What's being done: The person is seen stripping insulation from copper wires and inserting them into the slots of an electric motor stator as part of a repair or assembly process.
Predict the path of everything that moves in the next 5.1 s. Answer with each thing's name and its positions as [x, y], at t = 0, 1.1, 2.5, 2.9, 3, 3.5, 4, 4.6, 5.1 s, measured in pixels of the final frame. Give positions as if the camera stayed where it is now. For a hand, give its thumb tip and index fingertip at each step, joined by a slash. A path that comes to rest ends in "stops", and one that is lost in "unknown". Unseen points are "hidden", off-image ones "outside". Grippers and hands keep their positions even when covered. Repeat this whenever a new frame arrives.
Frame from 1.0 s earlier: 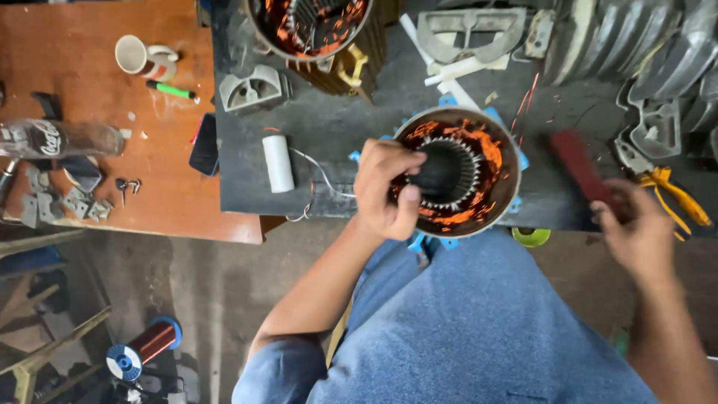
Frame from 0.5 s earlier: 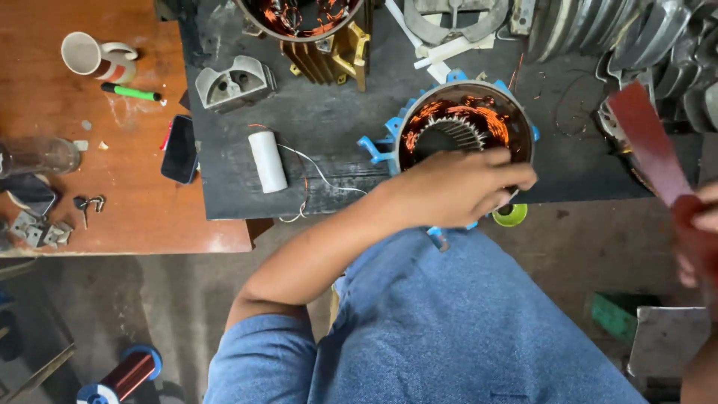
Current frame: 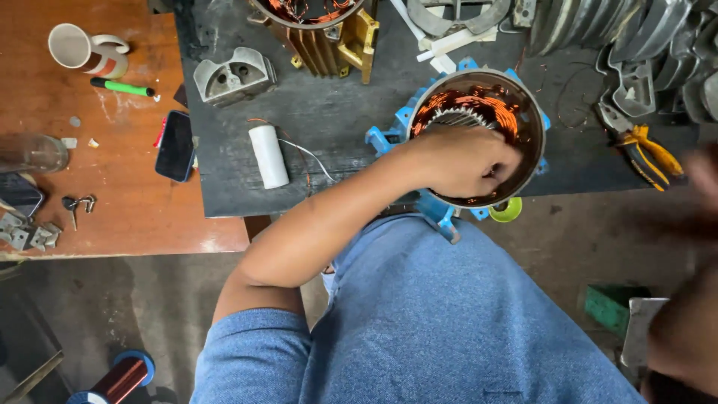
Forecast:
blue motor stator with copper windings: [473, 140] [478, 137] hidden [346, 270] [346, 270] [380, 170] [444, 135] [490, 111] [499, 112]
flat reddish-brown strip tool: [679, 228] [604, 138] hidden hidden hidden hidden [551, 176] stops
small dark block: [497, 171] hidden hidden hidden [379, 168] [261, 197] [295, 171] hidden hidden
left hand: [486, 178]/[493, 174] [472, 172]/[473, 169] unknown
right hand: [712, 150]/[710, 165] [660, 137]/[618, 118] unknown

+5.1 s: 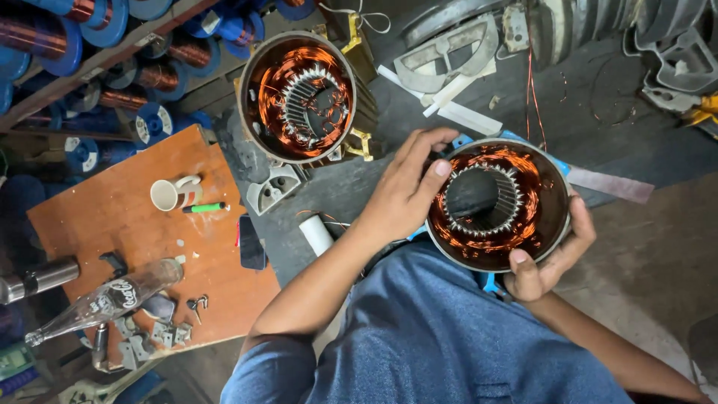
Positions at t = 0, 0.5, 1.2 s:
blue motor stator with copper windings: [498, 205] [492, 211] [514, 255]
right hand: [517, 252]/[576, 203] [515, 252]/[574, 204] [521, 267]/[575, 209]

